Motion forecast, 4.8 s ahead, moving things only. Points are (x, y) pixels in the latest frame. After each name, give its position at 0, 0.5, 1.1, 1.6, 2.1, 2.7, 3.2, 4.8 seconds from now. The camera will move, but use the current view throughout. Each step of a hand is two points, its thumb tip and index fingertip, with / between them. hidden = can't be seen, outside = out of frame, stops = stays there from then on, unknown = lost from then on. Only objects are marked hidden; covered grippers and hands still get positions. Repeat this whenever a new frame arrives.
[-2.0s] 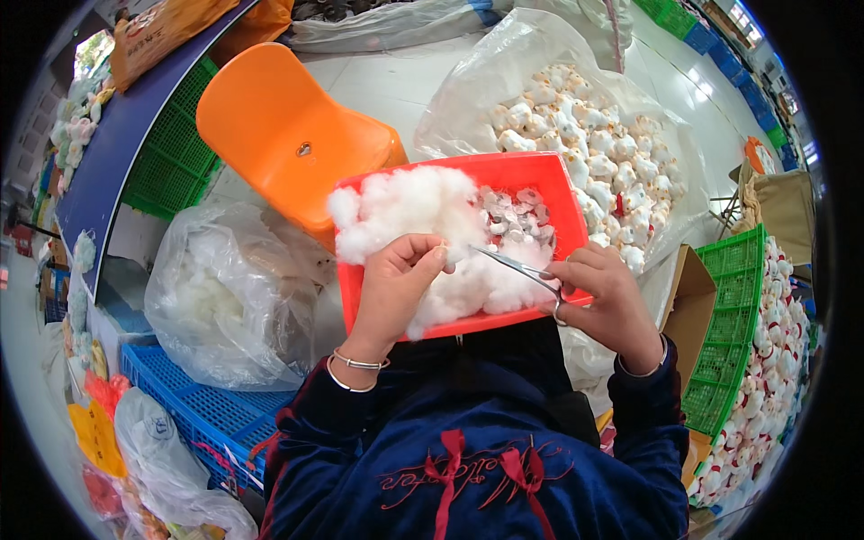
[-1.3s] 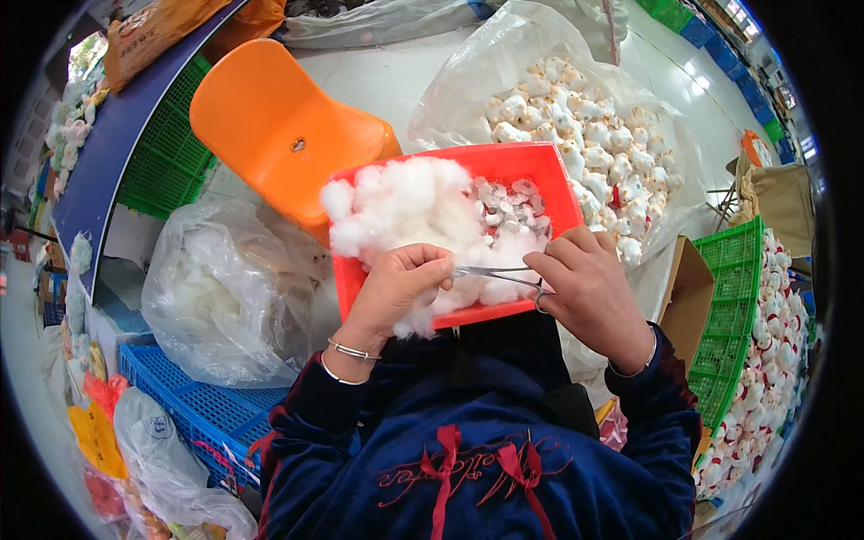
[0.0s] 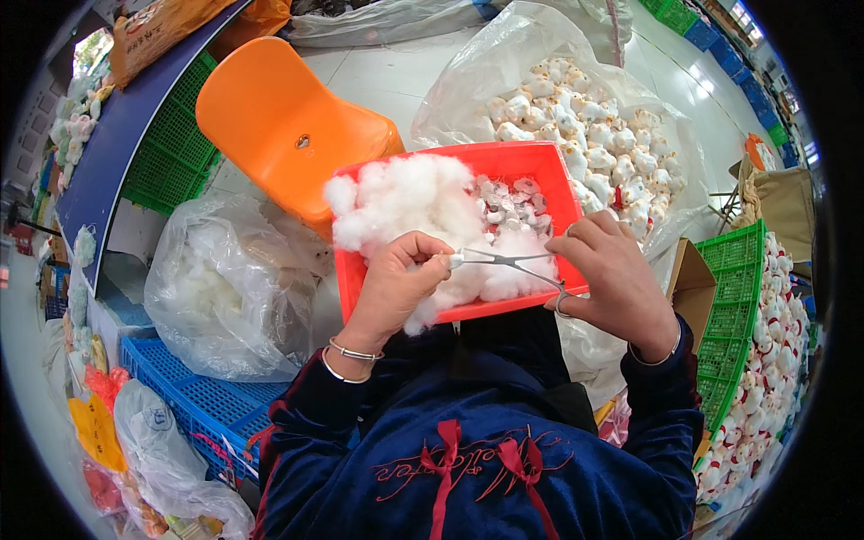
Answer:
metal forceps: (508, 262) (509, 270) (506, 274) (535, 210) (517, 204) (515, 257) (514, 271) (502, 279)
small grey-white fabric piece: hidden hidden hidden hidden hidden (472, 241) (470, 262) (464, 265)
clump of white stuffing: (401, 202) (401, 202) (401, 202) (396, 204) (380, 219) (392, 206) stops
left hand: (449, 261)/(453, 254) (449, 263)/(454, 251) (454, 259)/(460, 256) (471, 245)/(466, 230) (417, 285)/(410, 279) (461, 244)/(462, 233) (464, 257)/(475, 258) (450, 259)/(464, 252)
right hand: (559, 295)/(553, 251) (557, 300)/(547, 270) (548, 309)/(540, 276) (574, 229)/(567, 207) (555, 217)/(548, 210) (563, 282)/(554, 257) (563, 292)/(556, 271) (532, 321)/(533, 291)

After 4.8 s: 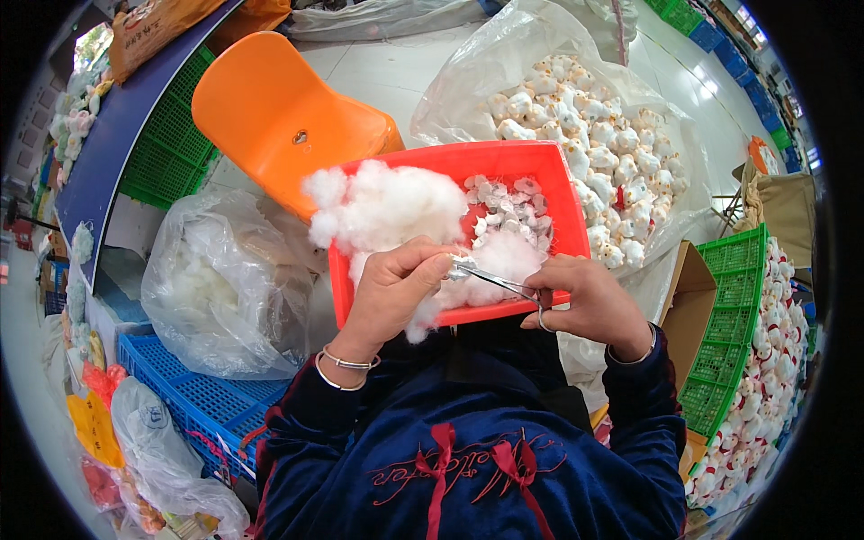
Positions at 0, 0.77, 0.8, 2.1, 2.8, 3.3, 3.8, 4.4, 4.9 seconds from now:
metal forceps: (499, 282) (503, 283) (503, 283) (503, 289) (535, 282) (528, 297) (539, 283) (526, 281) (521, 284)
small grey-white fabric piece: (460, 267) (460, 267) (461, 268) (461, 267) (492, 259) (479, 280) (490, 268) (483, 259) (480, 259)
left hand: (446, 262)/(460, 255) (443, 263)/(452, 259) (444, 263)/(453, 260) (438, 263)/(430, 229) (403, 268)/(406, 261) (461, 276)/(466, 271) (488, 262)/(475, 284) (472, 257)/(480, 253) (469, 255)/(472, 256)
right hand: (529, 326)/(531, 295) (535, 329)/(535, 298) (534, 330)/(534, 298) (522, 340)/(529, 310) (561, 342)/(567, 319) (565, 346)/(570, 320) (581, 322)/(586, 293) (551, 332)/(563, 307) (545, 334)/(561, 316)

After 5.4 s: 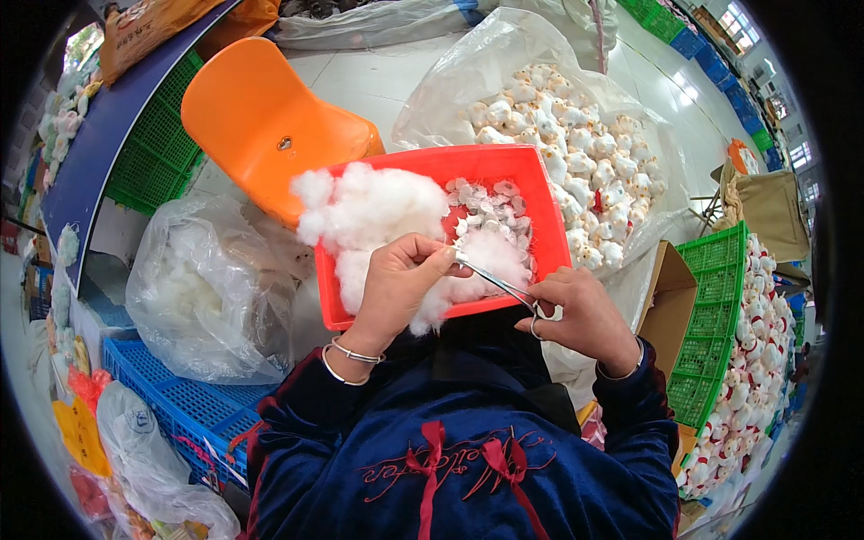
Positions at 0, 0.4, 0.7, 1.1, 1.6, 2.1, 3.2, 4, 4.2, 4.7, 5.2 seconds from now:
metal forceps: (501, 283) (501, 281) (503, 285) (499, 285) (501, 291) (499, 292) (503, 323) (499, 310) (504, 320) (534, 313) (524, 317)
small grey-white fabric piece: (459, 258) (459, 255) (468, 264) (468, 266) (467, 266) (465, 261) (458, 306) (455, 271) (465, 272) (488, 275) (477, 293)
left hand: (449, 252)/(451, 254) (450, 252)/(452, 254) (456, 258)/(459, 259) (458, 264)/(462, 259) (455, 266)/(461, 265) (455, 269)/(457, 261) (457, 306)/(454, 305) (455, 278)/(457, 268) (448, 291)/(448, 286) (445, 282)/(464, 250) (473, 283)/(476, 286)
right hand: (524, 327)/(541, 311) (526, 329)/(544, 313) (526, 328)/(543, 310) (515, 329)/(526, 293) (519, 338)/(524, 311) (513, 355)/(520, 316) (529, 365)/(534, 345) (499, 349)/(508, 353) (510, 359)/(523, 358) (547, 359)/(557, 356) (547, 365)/(559, 353)

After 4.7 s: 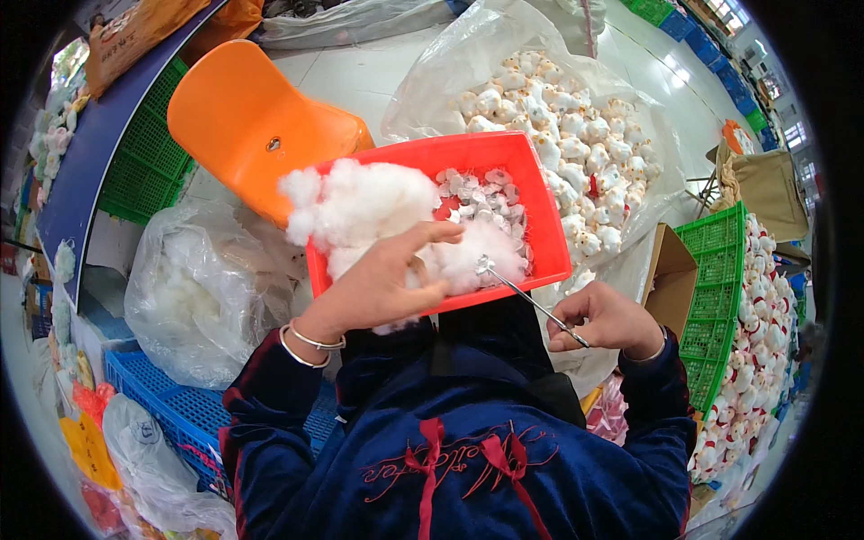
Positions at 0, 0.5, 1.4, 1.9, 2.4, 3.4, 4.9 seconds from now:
small grey-white fabric piece: (483, 266) (472, 284) (474, 281) (474, 287) (490, 280) (493, 270) (486, 267)
left hand: (439, 275)/(457, 241) (468, 275)/(471, 277) (469, 283)/(473, 274) (473, 298)/(479, 284) (435, 274)/(444, 268) (478, 266)/(484, 272) (475, 266)/(476, 263)
right hand: (547, 349)/(557, 345) (548, 356)/(559, 342) (551, 348)/(563, 314) (562, 341)/(565, 307) (576, 345)/(590, 324) (563, 339)/(572, 319) (538, 351)/(549, 311)

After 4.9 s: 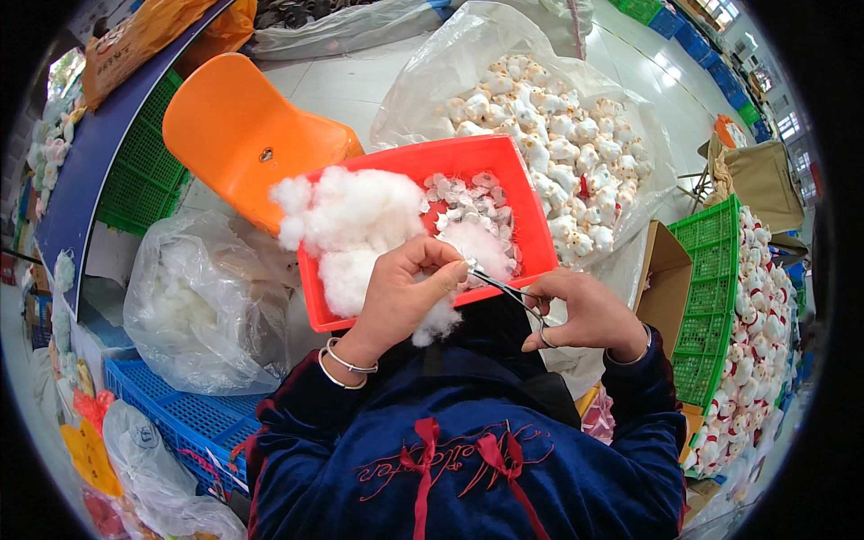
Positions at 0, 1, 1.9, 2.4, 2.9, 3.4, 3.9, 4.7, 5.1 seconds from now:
metal forceps: (508, 290) (512, 309) (499, 286) (491, 271) (503, 300) (518, 301) (511, 318) (516, 307) (503, 294)
small grey-white fabric piece: (471, 269) (471, 291) (458, 258) (451, 241) (456, 279) (471, 272) (467, 279) (462, 290) (457, 248)
left hand: (460, 268)/(460, 264) (467, 290)/(467, 290) (447, 272)/(449, 264) (448, 257)/(434, 230) (451, 284)/(456, 279) (397, 270)/(411, 261) (443, 307)/(453, 300) (457, 293)/(466, 292) (452, 256)/(451, 246)
right hand: (526, 349)/(536, 310) (534, 354)/(540, 335) (527, 335)/(540, 318) (512, 325)/(535, 316) (531, 341)/(542, 324) (539, 354)/(549, 343) (540, 362)/(546, 352) (547, 350)/(560, 336) (519, 345)/(529, 341)

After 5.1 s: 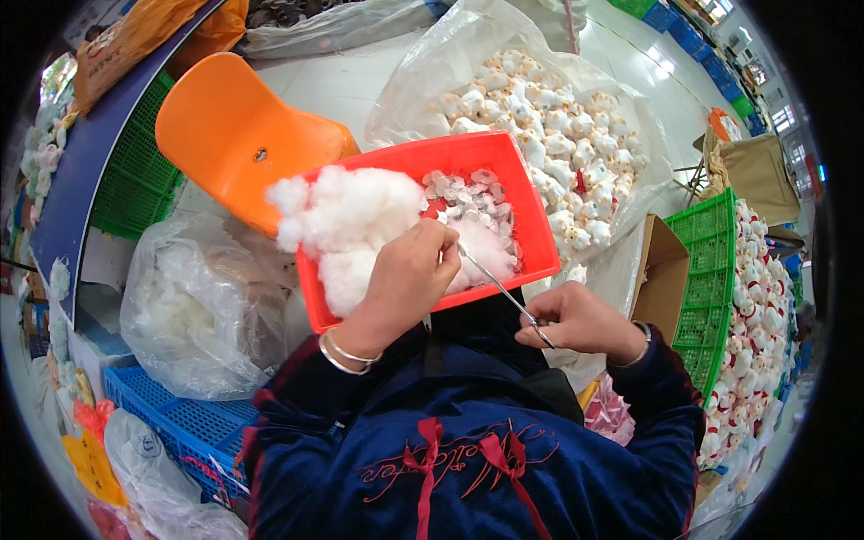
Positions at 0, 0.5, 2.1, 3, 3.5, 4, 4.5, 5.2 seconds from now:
metal forceps: (505, 292) (509, 281) (483, 290) (491, 290) stops
left hand: (453, 255)/(452, 245) (454, 263)/(454, 255) (448, 248)/(447, 245) (462, 261)/(466, 250) (458, 260)/(459, 256) (461, 262)/(459, 258) (460, 270)/(455, 270) (456, 275)/(450, 277)
right hand: (523, 343)/(532, 339) (518, 334)/(532, 328) (480, 348)/(491, 328) (491, 344)/(498, 322) (496, 344)/(504, 323) (497, 345)/(506, 325) (502, 340)/(507, 314) (500, 342)/(503, 313)

